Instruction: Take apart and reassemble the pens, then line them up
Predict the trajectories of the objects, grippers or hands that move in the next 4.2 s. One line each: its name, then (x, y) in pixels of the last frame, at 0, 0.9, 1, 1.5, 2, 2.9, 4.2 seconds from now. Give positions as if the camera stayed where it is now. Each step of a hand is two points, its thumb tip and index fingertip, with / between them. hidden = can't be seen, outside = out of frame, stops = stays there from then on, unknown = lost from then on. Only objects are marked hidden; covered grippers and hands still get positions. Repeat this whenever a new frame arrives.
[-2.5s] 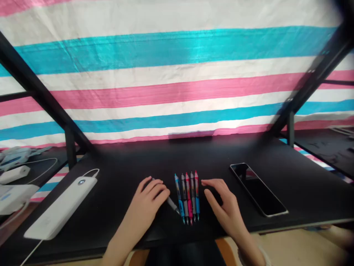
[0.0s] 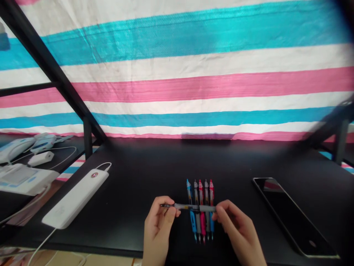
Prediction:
gray and black pen: (189, 208) (192, 209) (194, 208) (197, 204) (195, 207) (193, 212) (189, 213)
left hand: (172, 205)/(171, 205) (173, 205)/(172, 207) (170, 203)/(170, 205) (162, 198)/(161, 200) (165, 200)/(164, 202) (176, 208)/(174, 209) (174, 208)/(172, 210)
right hand: (217, 208)/(214, 216) (220, 213)/(219, 212) (223, 214)/(222, 207) (235, 209)/(233, 205) (233, 213)/(231, 210) (224, 218)/(218, 202) (216, 216)/(216, 229)

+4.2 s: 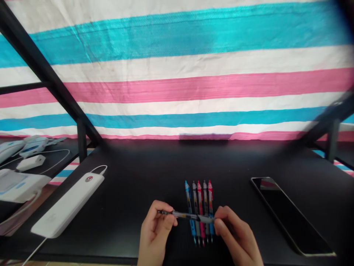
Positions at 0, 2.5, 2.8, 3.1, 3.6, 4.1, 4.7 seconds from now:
gray and black pen: (188, 216) (151, 213) (150, 217) (146, 214) (145, 214) (144, 210) (144, 210)
left hand: (172, 212)/(170, 213) (148, 177)/(143, 177) (149, 177)/(145, 176) (151, 181)/(146, 178) (145, 187)/(146, 184) (190, 223)/(196, 218) (177, 215)/(189, 213)

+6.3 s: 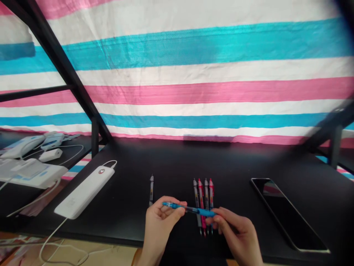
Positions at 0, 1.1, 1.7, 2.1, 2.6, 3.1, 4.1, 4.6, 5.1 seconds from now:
light blue pen: (189, 209) (191, 210) (189, 205) (186, 198) (180, 187) (185, 198) stops
left hand: (185, 208)/(178, 205) (186, 207)/(180, 207) (186, 203)/(184, 202) (191, 197)/(189, 195) (184, 184)/(178, 184) (185, 196)/(181, 193) stops
right hand: (213, 214)/(205, 216) (213, 212)/(206, 216) (207, 211)/(196, 211) (202, 204)/(200, 218) (196, 192)/(191, 196) (209, 200)/(207, 205) (210, 197)/(207, 205) (210, 200)/(209, 212) (208, 202)/(206, 207)

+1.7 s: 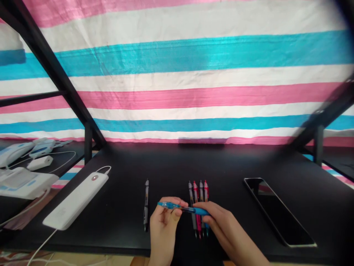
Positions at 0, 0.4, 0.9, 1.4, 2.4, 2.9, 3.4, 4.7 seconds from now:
light blue pen: (184, 208) (181, 202) (175, 191) (180, 202) (182, 203) (181, 203) (181, 202) (185, 205)
left hand: (181, 207)/(179, 206) (186, 201)/(184, 199) (178, 188)/(173, 188) (179, 200)/(176, 197) (182, 203)/(179, 198) (181, 202)/(178, 198) stops
right hand: (202, 214)/(191, 215) (197, 207)/(195, 222) (191, 195)/(186, 200) (204, 203)/(202, 208) (205, 199)/(202, 208) (205, 202)/(204, 215) (203, 205)/(201, 211) (207, 210)/(205, 208)

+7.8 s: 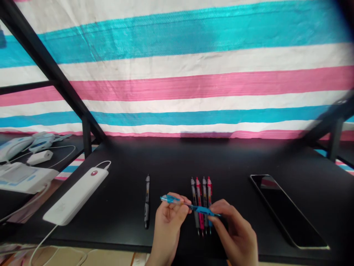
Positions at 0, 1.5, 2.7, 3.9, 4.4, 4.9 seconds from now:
light blue pen: (190, 207) (186, 204) (187, 214) (181, 199) (169, 199) (166, 197)
black smartphone: (287, 210) (287, 210) (287, 210) (287, 210) (287, 210) (267, 211)
left hand: (187, 203)/(182, 203) (187, 203)/(185, 202) (187, 212)/(188, 211) (175, 189)/(158, 169) (167, 187)/(156, 173) (163, 186)/(150, 168)
right hand: (210, 214)/(210, 215) (207, 213)/(206, 208) (210, 219)/(213, 245) (203, 218)/(199, 220) (240, 205)/(246, 193) (247, 204)/(262, 189)

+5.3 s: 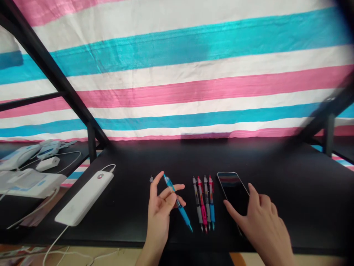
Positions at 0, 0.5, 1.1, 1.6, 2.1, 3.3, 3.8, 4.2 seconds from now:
light blue pen: (178, 202) (179, 207) (175, 208) (169, 214) (154, 204) (152, 198) stops
black smartphone: (239, 202) (250, 204) stops
left hand: (175, 190)/(162, 173) (177, 196)/(168, 182) (175, 198)/(163, 184) (174, 200)/(166, 188) (158, 184)/(161, 172) (186, 208)/(199, 195) (155, 201)/(159, 193) (158, 200)/(160, 193)
right hand: (228, 197)/(252, 184) (207, 201)/(207, 186) (215, 203)/(209, 197) (213, 205)/(208, 201) (213, 205)/(209, 204) (220, 203)/(214, 203) stops

